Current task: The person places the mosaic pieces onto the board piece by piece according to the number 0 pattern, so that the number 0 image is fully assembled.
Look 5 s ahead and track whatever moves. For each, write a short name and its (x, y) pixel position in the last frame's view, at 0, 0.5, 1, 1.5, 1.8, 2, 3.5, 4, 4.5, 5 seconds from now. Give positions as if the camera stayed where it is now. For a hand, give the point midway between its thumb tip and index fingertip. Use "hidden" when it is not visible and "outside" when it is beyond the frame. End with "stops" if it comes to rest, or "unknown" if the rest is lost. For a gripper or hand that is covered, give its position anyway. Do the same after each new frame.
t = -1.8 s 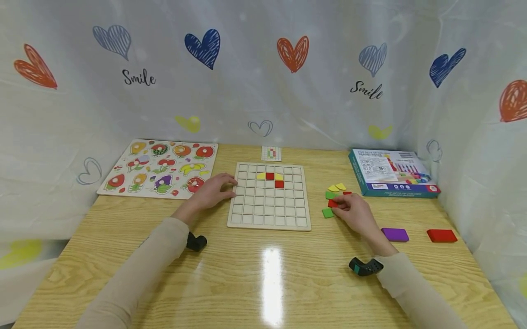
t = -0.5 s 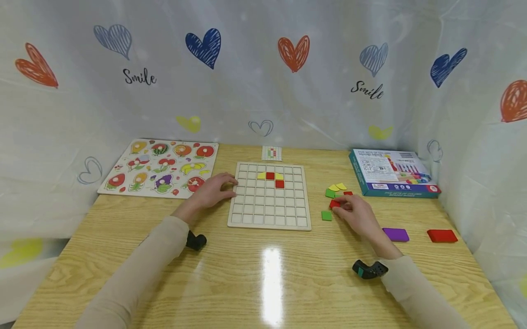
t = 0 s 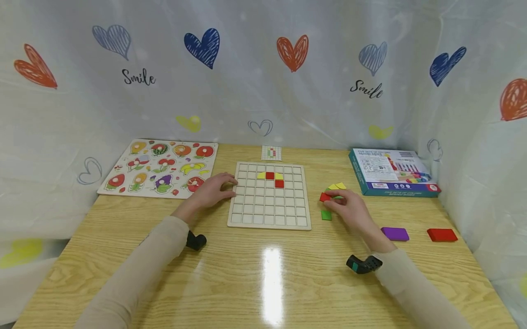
red square tile: (325, 197) (308, 192) (286, 192) (280, 192) stops
right hand: (324, 198) (306, 193) (285, 191) (279, 191) (279, 191) (278, 192) (313, 192) (351, 192) (350, 195) (343, 196)

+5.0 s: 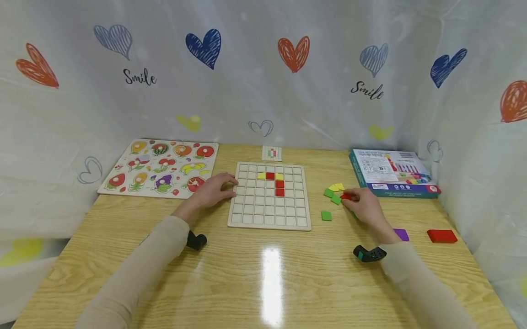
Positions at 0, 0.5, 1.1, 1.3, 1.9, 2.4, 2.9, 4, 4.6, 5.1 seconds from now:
red square tile: (347, 196) (348, 203) (349, 205) (349, 204) (334, 201) (315, 199) (292, 199) (279, 201) stops
right hand: (343, 196) (345, 204) (347, 206) (347, 204) (332, 200) (313, 200) (290, 199) (279, 201) (279, 202) (294, 196)

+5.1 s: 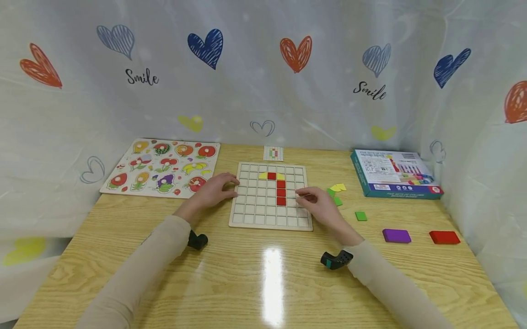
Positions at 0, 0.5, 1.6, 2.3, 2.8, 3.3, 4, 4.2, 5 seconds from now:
yellow quarter-circle tile: (342, 186) hidden (341, 186) (341, 194) (341, 196) (339, 193) (294, 211) (289, 209) (281, 210)
right hand: (295, 196) (334, 186) (339, 186) (338, 195) (337, 196) (333, 194) (289, 212) (284, 212) (279, 212)

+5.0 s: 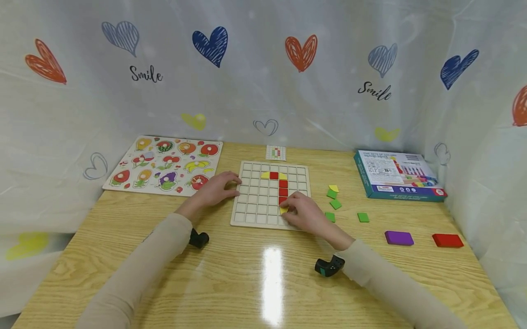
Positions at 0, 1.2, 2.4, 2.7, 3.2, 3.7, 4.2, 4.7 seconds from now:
green square tile: (363, 218) (363, 218) (363, 218) (364, 217) (358, 216) (353, 216) (351, 214) (349, 211)
right hand: (281, 211) (280, 211) (357, 212) (357, 215) (350, 215) (350, 217) (349, 215) (348, 211)

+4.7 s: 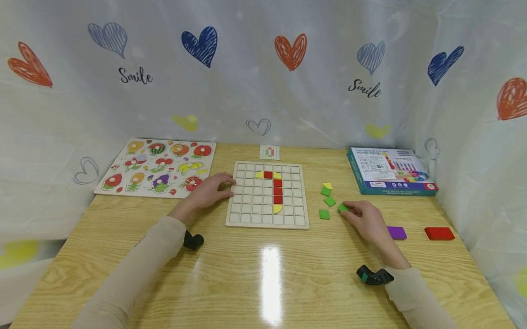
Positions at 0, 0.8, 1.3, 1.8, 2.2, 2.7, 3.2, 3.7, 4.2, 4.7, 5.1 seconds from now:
green square tile: (343, 208) (308, 199) (282, 205) (269, 208) stops
yellow quarter-circle tile: (328, 186) (328, 186) (328, 186) (328, 186) (328, 186) (328, 186) (328, 186) (328, 186) (328, 185) (332, 188) (340, 194)
right hand: (341, 208) (307, 200) (282, 205) (268, 208) (266, 209) (265, 209) (289, 203) (332, 192) (329, 186) (329, 189) (336, 194)

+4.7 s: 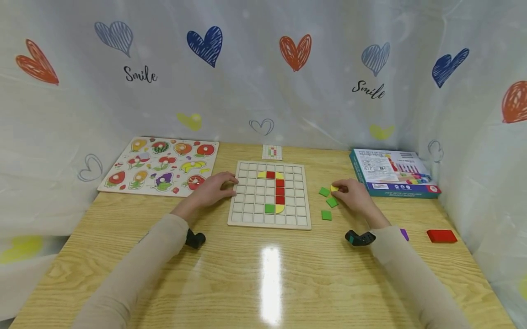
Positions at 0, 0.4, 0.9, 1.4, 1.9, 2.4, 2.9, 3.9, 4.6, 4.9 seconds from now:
yellow quarter-circle tile: (334, 189) (342, 194) (342, 195) (341, 195) (334, 191) (303, 198) (272, 205) (258, 199) stops
right hand: (331, 189) (339, 194) (340, 197) (340, 196) (332, 193) (301, 200) (272, 206) (256, 199) (252, 203) (254, 204)

